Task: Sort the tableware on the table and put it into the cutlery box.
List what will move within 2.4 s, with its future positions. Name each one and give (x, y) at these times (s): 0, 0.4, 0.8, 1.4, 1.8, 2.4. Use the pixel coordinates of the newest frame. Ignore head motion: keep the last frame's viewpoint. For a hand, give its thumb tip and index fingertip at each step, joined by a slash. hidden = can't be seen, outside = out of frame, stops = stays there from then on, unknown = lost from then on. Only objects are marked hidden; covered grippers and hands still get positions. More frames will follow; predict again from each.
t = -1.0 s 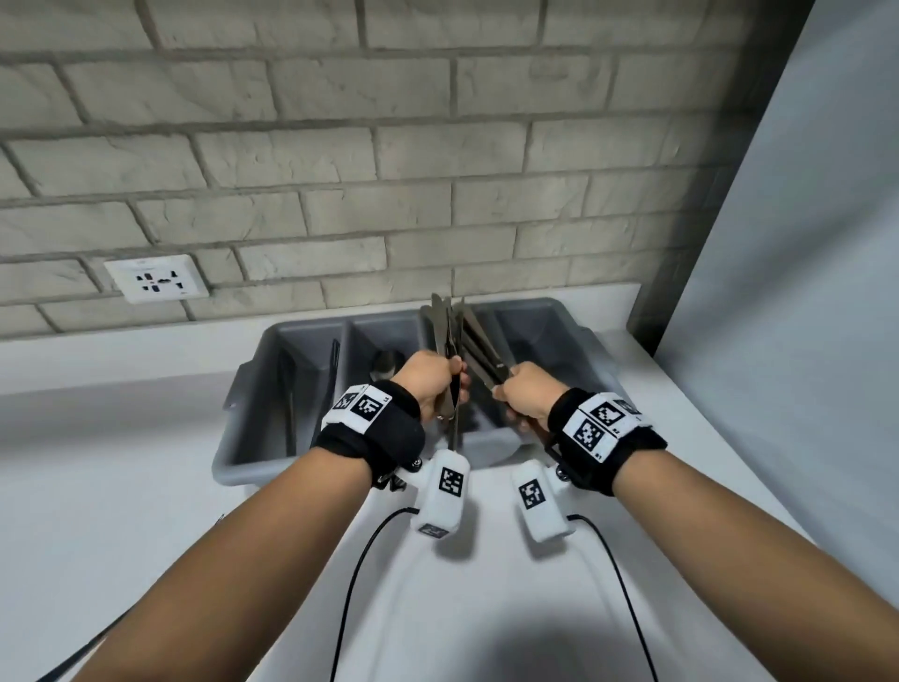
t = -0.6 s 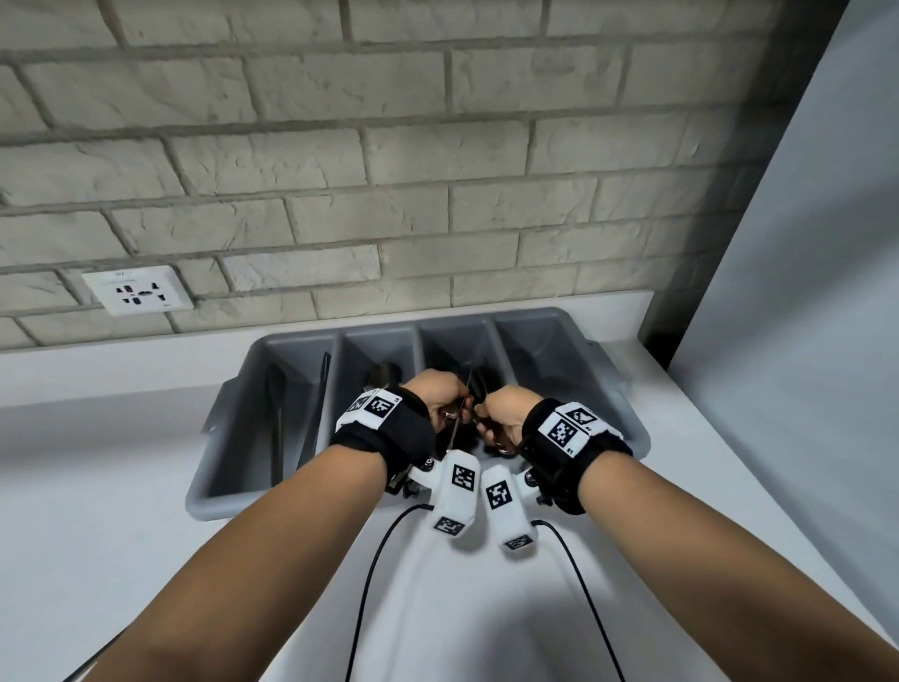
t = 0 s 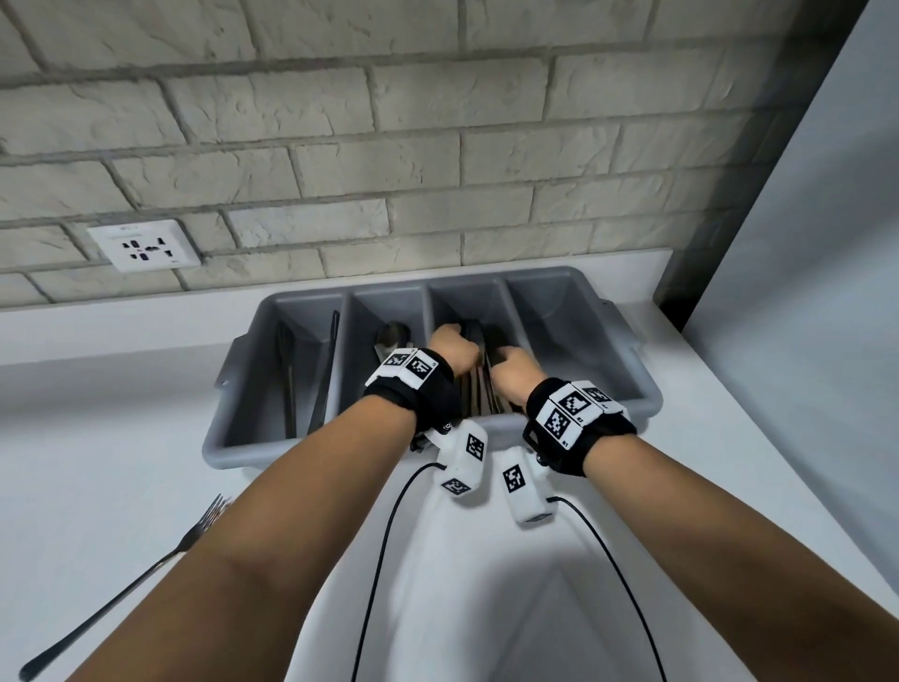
bunch of table knives: (480, 380) (460, 369) stops
bunch of metal forks: (129, 588) (129, 588) (129, 588) (166, 613) (185, 612) (171, 635)
left hand: (470, 354)/(467, 348) (417, 363)/(425, 347) (208, 537)/(204, 502) (191, 636)/(164, 617) (198, 625)/(199, 582) (230, 600)/(228, 611)
right hand: (493, 371)/(488, 366) (468, 371)/(456, 351) (287, 532)/(273, 517) (224, 572)/(242, 558) (239, 551)/(254, 544) (244, 505)/(252, 477)

